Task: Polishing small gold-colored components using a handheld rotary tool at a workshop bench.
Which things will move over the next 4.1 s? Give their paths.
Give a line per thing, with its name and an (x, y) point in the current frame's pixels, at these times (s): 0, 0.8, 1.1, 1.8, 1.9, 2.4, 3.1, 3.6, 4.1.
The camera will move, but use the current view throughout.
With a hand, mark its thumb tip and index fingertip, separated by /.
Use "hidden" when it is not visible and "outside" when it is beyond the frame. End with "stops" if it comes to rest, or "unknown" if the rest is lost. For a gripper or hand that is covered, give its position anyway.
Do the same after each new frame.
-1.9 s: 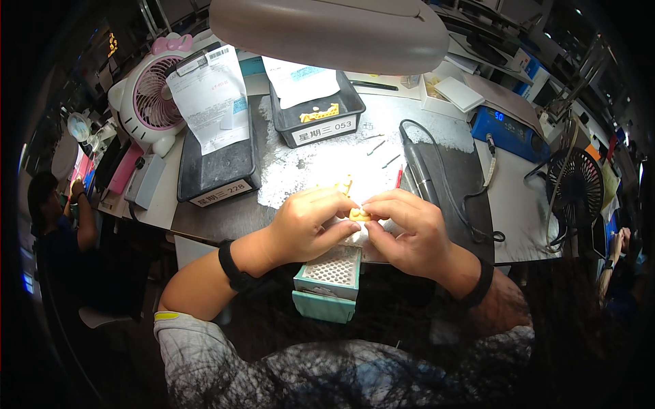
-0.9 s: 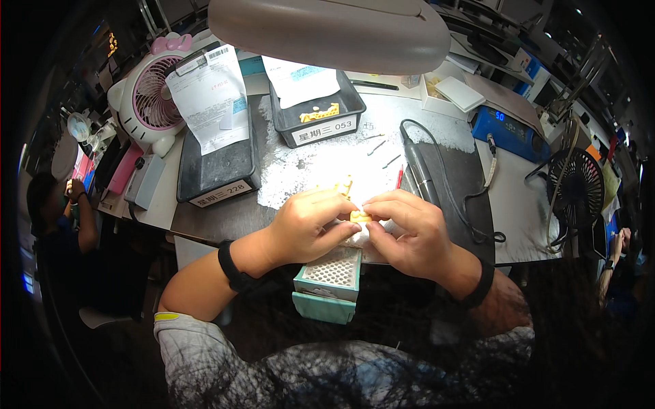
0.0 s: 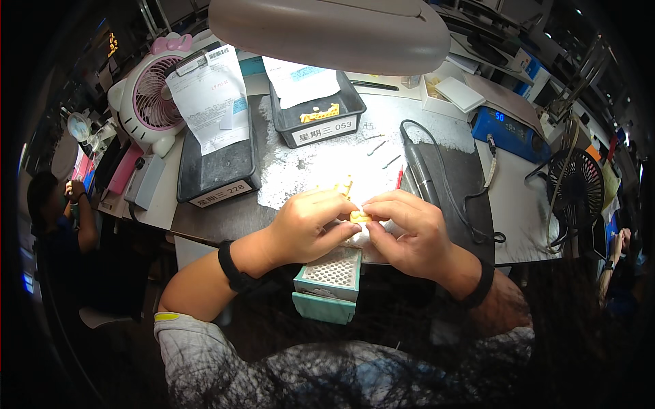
small yellow dental model piece: (359, 217) (357, 218) (358, 221) (344, 196) (347, 203) (343, 213) stops
left hand: (357, 229)/(354, 215) (353, 228)/(354, 215) (353, 234)/(354, 218) (342, 204)/(339, 193) (341, 210)/(340, 198) (314, 186)/(321, 174) (323, 200)/(333, 180) (332, 216)/(339, 196) (332, 211)/(332, 203)
right hand: (371, 225)/(369, 210) (368, 226)/(368, 218) (369, 227)/(372, 222) (393, 192)/(395, 187) (394, 193)/(395, 188) (389, 203)/(388, 199) (387, 210)/(387, 206) stops

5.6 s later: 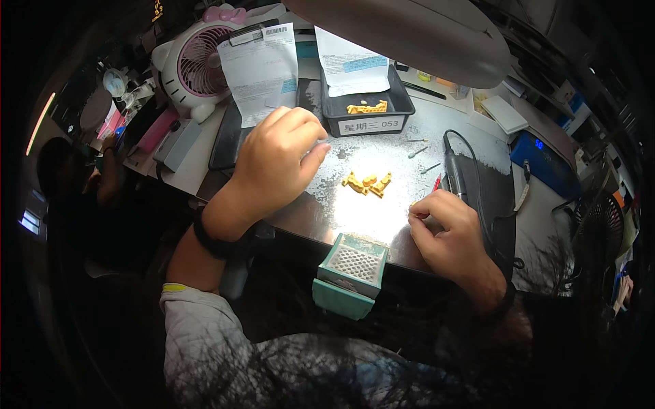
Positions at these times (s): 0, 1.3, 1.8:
long yellow dental model with hinge: (381, 185) (381, 185) (384, 212)
left hand: (315, 148)/(312, 140) (361, 213)/(381, 196) (369, 215)/(385, 206)

